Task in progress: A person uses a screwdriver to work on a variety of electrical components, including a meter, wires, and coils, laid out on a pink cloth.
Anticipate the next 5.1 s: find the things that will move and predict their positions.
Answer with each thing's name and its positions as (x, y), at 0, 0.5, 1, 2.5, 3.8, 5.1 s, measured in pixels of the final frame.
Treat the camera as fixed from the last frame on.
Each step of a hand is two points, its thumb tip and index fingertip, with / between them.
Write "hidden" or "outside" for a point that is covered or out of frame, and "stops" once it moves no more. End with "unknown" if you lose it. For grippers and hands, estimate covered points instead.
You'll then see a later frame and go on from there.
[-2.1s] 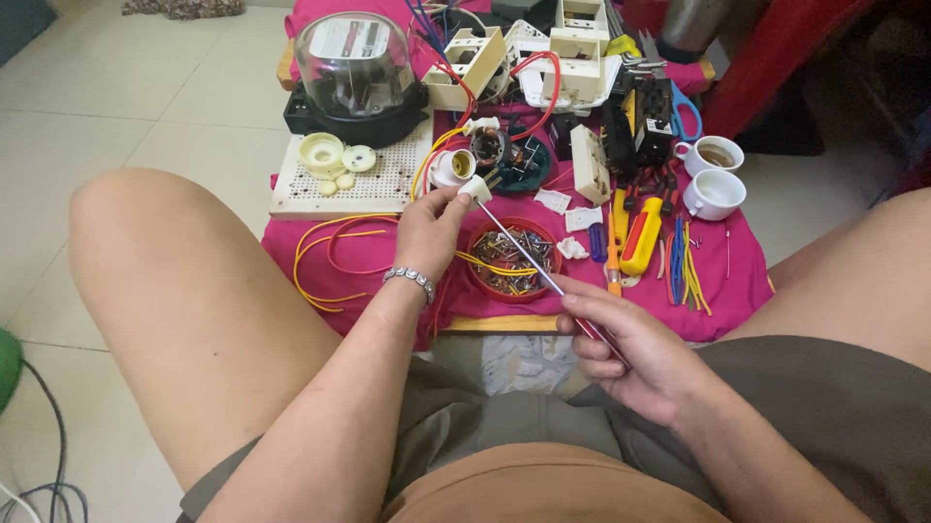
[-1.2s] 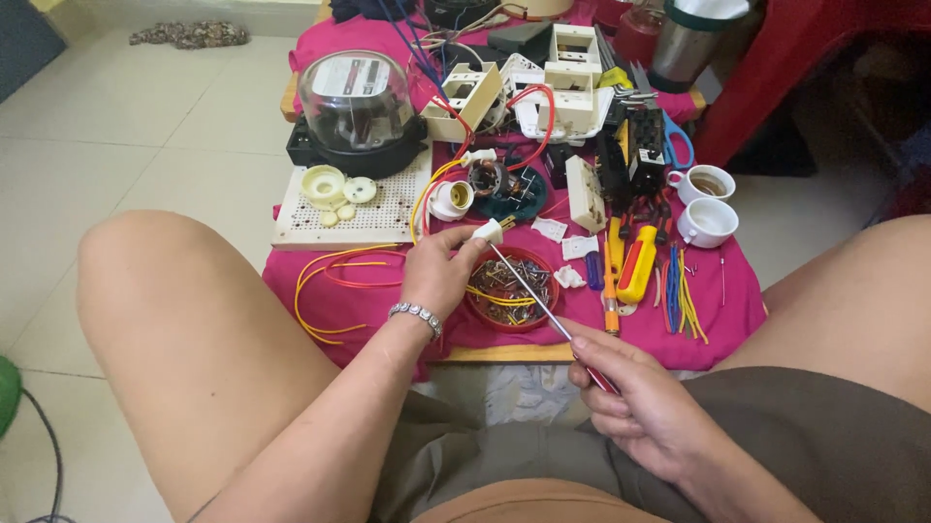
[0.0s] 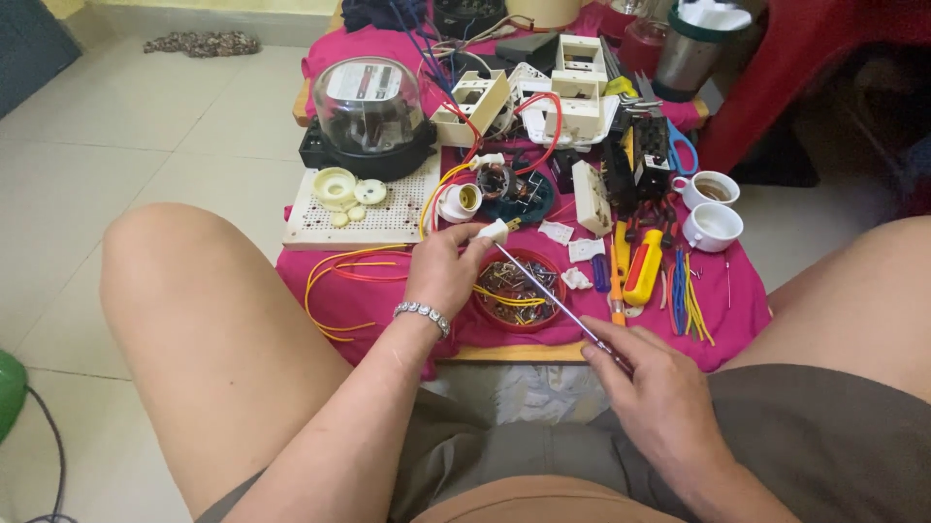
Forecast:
red-handled screwdriver: (573, 318) (571, 325) (578, 348) (571, 376) stops
white plug casing half: (493, 231) (495, 230) (505, 236) (521, 256) stops
brass plug prong: (514, 224) (515, 223) (526, 231) (542, 256) stops
left hand: (486, 242)/(481, 234) (486, 242)/(481, 230) (495, 248)/(493, 237) (510, 265)/(505, 252) stops
right hand: (592, 357)/(589, 328) (582, 363)/(578, 344) (582, 366)/(565, 357) (562, 347)/(542, 358) (563, 343)/(541, 356) (557, 347)/(554, 356)

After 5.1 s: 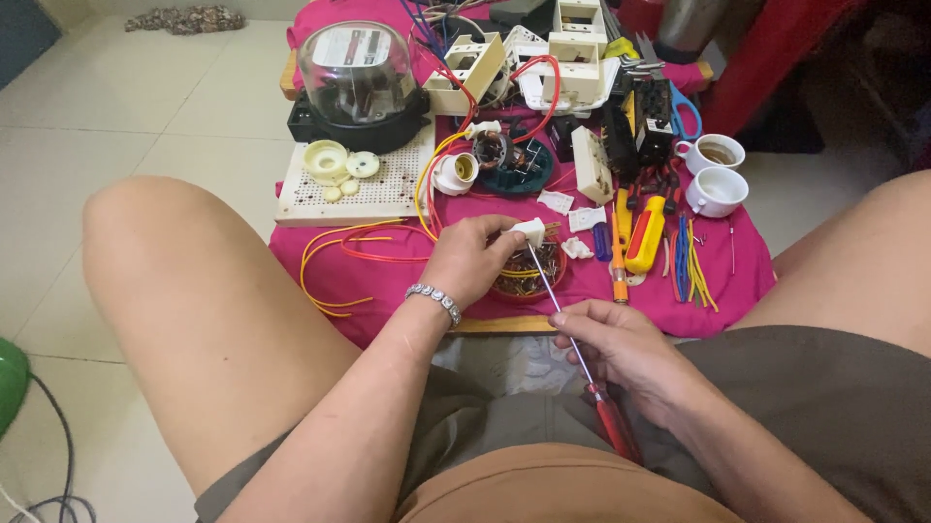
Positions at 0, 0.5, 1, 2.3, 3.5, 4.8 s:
red-handled screwdriver: (576, 349) (585, 348) (587, 348) (599, 292) (548, 254) (553, 251)
white plug casing half: (528, 231) (523, 226) (518, 220) (498, 195) (491, 194) (505, 201)
white plug casing half: hidden (525, 235) (521, 227) (501, 201) (493, 198) (506, 226)
brass plug prong: (551, 231) (551, 225) (544, 219) (523, 182) (514, 183) (533, 206)
left hand: (516, 239)/(512, 230) (514, 247)/(515, 225) (503, 243)/(515, 210) (495, 219)/(496, 190) (479, 215)/(484, 183) (495, 206)/(498, 207)
right hand: (561, 318)/(558, 327) (563, 313)/(558, 319) (563, 313)/(561, 318) (560, 240)/(564, 254) (512, 225)/(522, 226) (512, 205)/(523, 217)

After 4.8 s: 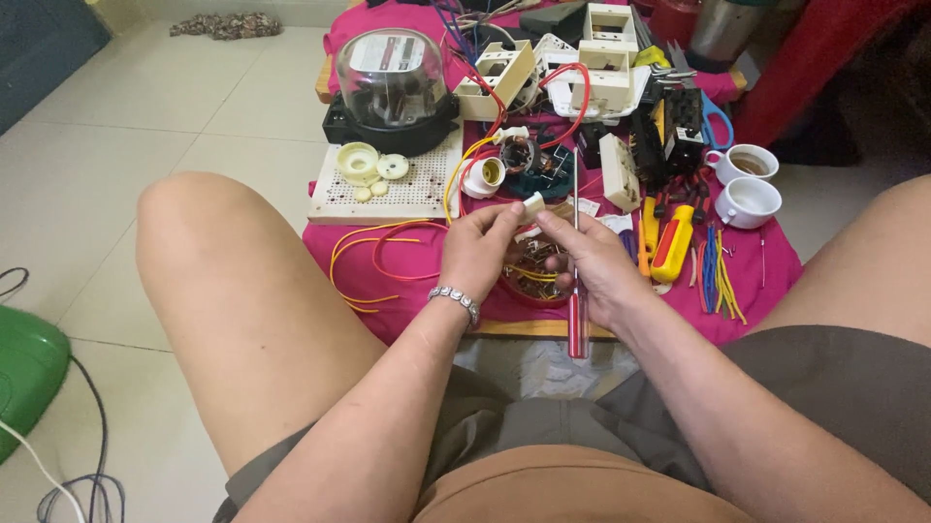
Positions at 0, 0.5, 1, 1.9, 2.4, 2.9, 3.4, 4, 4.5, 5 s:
red-handled screwdriver: (576, 257) (569, 258) (568, 257) (606, 256) (637, 242) (637, 248) (585, 253) (585, 259) stops
white plug casing half: (529, 206) (510, 215) (507, 220) (560, 195) (597, 204) (578, 211) stops
white plug casing half: (529, 231) (520, 240) (519, 243) (535, 228) (512, 216) (506, 215) (535, 221) (544, 233) (535, 249) (536, 242)
brass plug prong: (557, 212) (549, 221) (548, 220) (548, 213) (528, 199) (522, 199) (555, 206) (559, 220) (551, 217) (542, 214)
brass plug prong: hidden (545, 214) (543, 213) (529, 200) (522, 194) (514, 194) (549, 201) (553, 213) (546, 209) (538, 205)
left hand: (520, 211)/(522, 212) (498, 214)/(497, 210) (502, 225)/(496, 219) (518, 226)/(507, 213) (503, 230)/(497, 205) (495, 230)/(490, 206) (526, 234)/(525, 206) (532, 244)/(535, 219) (530, 243)/(539, 224) (514, 226)/(521, 219)
right hand: (537, 211)/(547, 223) (530, 229)/(534, 220) (526, 233)/(532, 222) (591, 184)/(580, 184) (621, 187)/(621, 196) (615, 196)/(624, 204) (536, 216)/(550, 207) (544, 229)/(550, 234) (541, 233)/(544, 241) (545, 238)/(543, 232)

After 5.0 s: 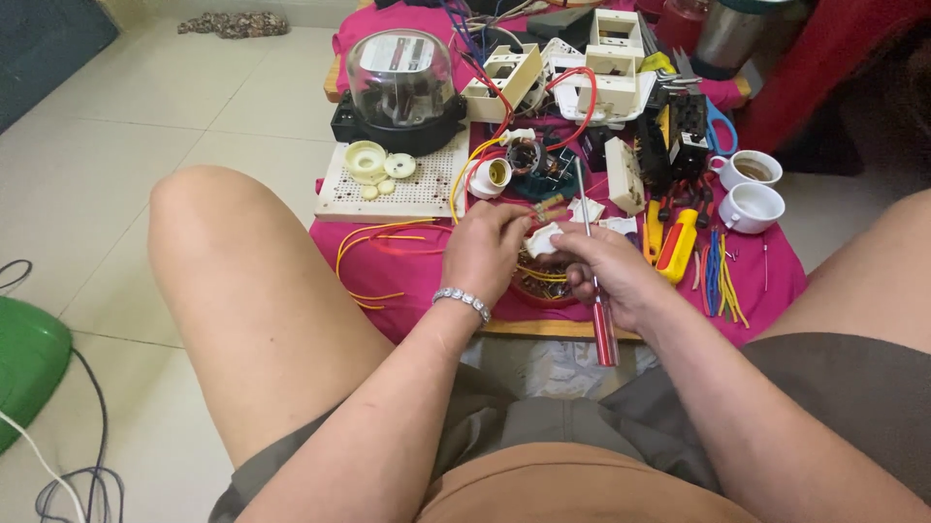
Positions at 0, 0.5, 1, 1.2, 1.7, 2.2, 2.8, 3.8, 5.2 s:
red-handled screwdriver: (592, 263) (659, 241) (663, 239) (650, 272) (657, 252) (614, 273) (591, 316) (585, 299) (578, 301)
white plug casing half: (544, 240) (622, 203) (608, 225) (612, 229) (615, 224) stops
thin red wire: (378, 244) (376, 246) (358, 253) (359, 254) (364, 262) stops
brass plug prong: (551, 212) (494, 209) (492, 204) (491, 203) (489, 199) (494, 201) (496, 208) (495, 204) (499, 200)
brass plug prong: (547, 203) (492, 201) hidden hidden hidden hidden hidden hidden hidden
left hand: (523, 223)/(530, 217) (475, 220)/(480, 215) (461, 209)/(462, 210) (464, 209)/(455, 191) (495, 216)/(490, 197) (497, 222)/(496, 206) (494, 227)/(500, 205) (488, 224)/(495, 204) (494, 211)/(495, 208)
right hand: (554, 236)/(552, 230) (625, 205)/(636, 205) (624, 214)/(636, 207) (597, 246)/(607, 241) (621, 244)/(616, 235) (597, 260)/(590, 246) (594, 320)/(577, 278) (591, 314)/(573, 278) (595, 303)/(574, 296)

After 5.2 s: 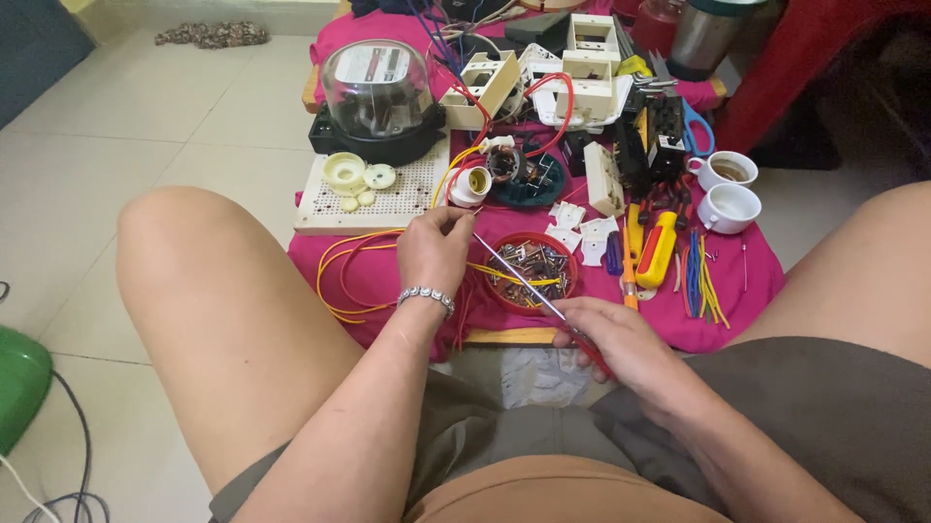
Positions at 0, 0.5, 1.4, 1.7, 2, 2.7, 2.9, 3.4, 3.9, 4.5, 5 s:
red-handled screwdriver: (554, 311) (556, 305) (560, 327) (563, 330) (569, 333) (565, 350) (567, 353) (582, 350) stops
brass plug prong: (474, 212) (475, 214) (497, 221) (501, 224) (507, 227) (518, 234) (520, 235) (521, 236) (522, 238) (523, 237) (519, 231)
left hand: (470, 223)/(471, 220) (469, 224)/(472, 221) (489, 235)/(495, 223) (490, 238)/(500, 226) (495, 240)/(505, 229) (506, 244)/(517, 235) (506, 246)/(518, 237) stops
right hand: (571, 312)/(552, 305) (577, 299)/(553, 312) (559, 329)/(558, 335) (561, 326)/(555, 322) (560, 320)/(552, 327) (553, 328)/(551, 331) (552, 328)/(546, 331) (557, 325)/(560, 329) (562, 317)/(560, 320) (558, 314)/(550, 317) (557, 316)/(546, 317)

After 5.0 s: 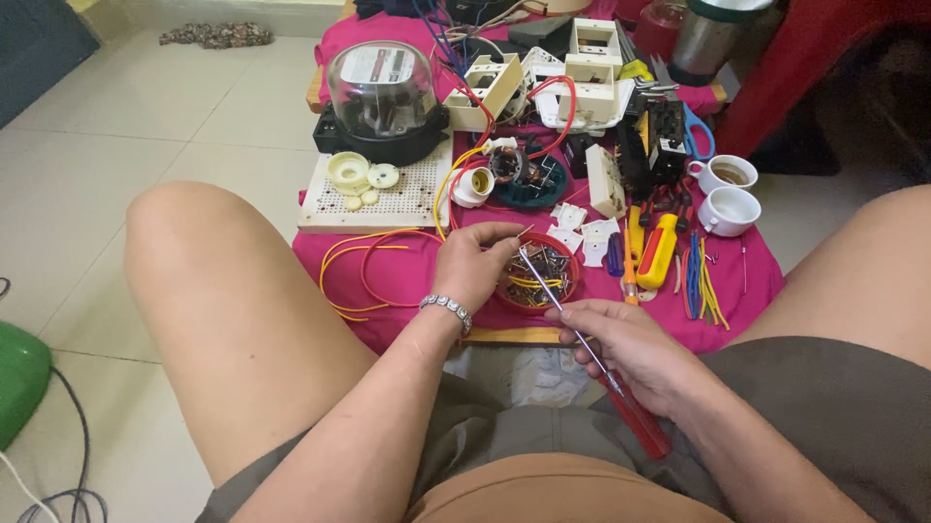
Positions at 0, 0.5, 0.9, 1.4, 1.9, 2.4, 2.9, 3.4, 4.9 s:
red-handled screwdriver: (588, 349) (578, 315) (540, 285) (515, 299) (576, 336) (582, 336) (567, 321) (566, 324) (566, 332)
thin red wire: (362, 272) (371, 278) (368, 282) (359, 290) stops
brass plug prong: (525, 230) (508, 203) (511, 198) (484, 183) (473, 190) (507, 207) (497, 201) (509, 213) (510, 211)
left hand: (516, 250)/(524, 234) (500, 217)/(503, 198) (506, 216)/(508, 195) (485, 199)/(482, 178) (465, 209)/(465, 196) (498, 217)/(495, 206) (481, 209)/(481, 205) (493, 218)/(493, 212) (496, 215)/(497, 209)
right hand: (563, 315)/(552, 316) (538, 268)/(535, 271) (503, 241)/(513, 245) (475, 271)/(481, 269) (543, 314)/(541, 300) (556, 324)/(549, 302) (558, 311)/(546, 299) (555, 314)/(544, 301) (545, 306)/(533, 299)

